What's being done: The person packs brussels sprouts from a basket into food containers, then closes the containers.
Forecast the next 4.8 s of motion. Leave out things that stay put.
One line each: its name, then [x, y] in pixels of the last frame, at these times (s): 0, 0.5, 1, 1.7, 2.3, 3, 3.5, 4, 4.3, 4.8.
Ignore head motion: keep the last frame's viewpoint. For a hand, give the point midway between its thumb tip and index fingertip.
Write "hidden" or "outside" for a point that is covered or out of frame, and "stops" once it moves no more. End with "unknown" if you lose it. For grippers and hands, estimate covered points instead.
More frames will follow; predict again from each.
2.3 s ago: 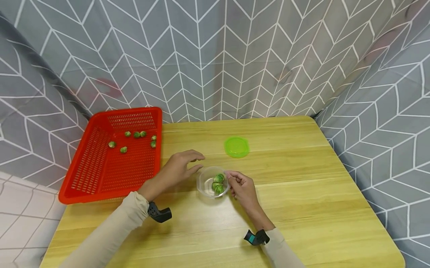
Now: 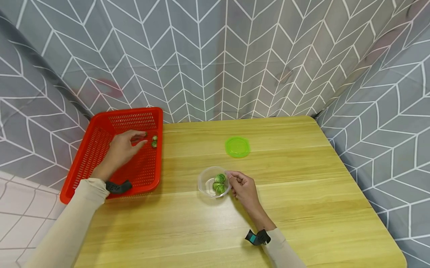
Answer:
green brussels sprout: [155, 144] [155, 144] [155, 144] [155, 143] [154, 144] [151, 143] [149, 144] [149, 146] [154, 150] [163, 157]
left hand: [142, 138] [147, 140] [149, 143] [151, 144] [152, 145] [148, 144] [145, 145] [144, 148] [150, 152] [158, 159]

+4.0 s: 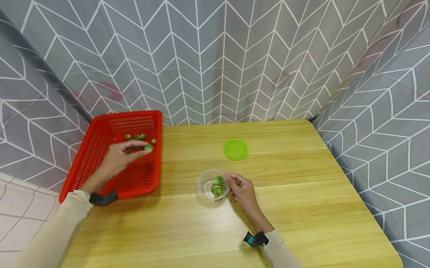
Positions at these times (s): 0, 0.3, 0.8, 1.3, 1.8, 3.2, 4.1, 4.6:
green brussels sprout: [148, 148] [154, 152] [162, 159] [174, 164] [188, 168] [211, 188] [212, 192] [206, 192]
left hand: [144, 150] [149, 154] [158, 161] [170, 166] [184, 170] [211, 191] [213, 197] [211, 193]

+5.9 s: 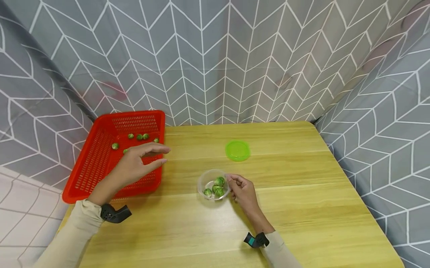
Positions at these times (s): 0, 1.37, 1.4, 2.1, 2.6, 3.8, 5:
left hand: [165, 157] [118, 137] [118, 137] [114, 139] [116, 141] [113, 147] [112, 144]

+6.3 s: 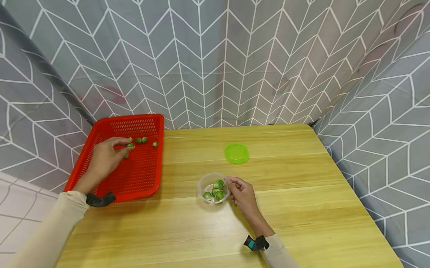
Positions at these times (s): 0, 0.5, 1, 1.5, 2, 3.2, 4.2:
green brussels sprout: [130, 146] [144, 145] [158, 149] [169, 154] [180, 160] [203, 180] [212, 191]
left hand: [128, 145] [143, 146] [156, 150] [167, 157] [179, 164] [203, 183] [213, 193]

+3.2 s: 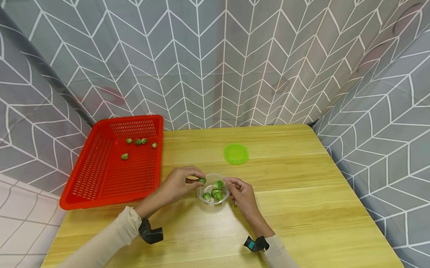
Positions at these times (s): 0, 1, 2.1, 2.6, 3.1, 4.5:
green brussels sprout: [202, 181] [211, 191] [211, 194] hidden hidden hidden
left hand: [202, 184] [212, 193] [213, 198] [213, 199] [214, 198] [183, 164]

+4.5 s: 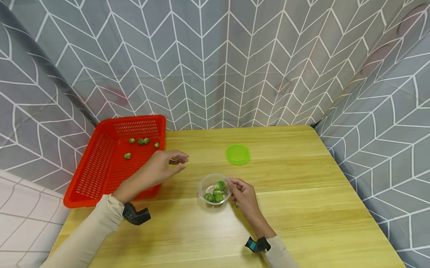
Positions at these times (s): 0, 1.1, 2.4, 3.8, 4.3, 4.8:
left hand: [185, 164] [150, 140] [134, 140] [135, 142] stops

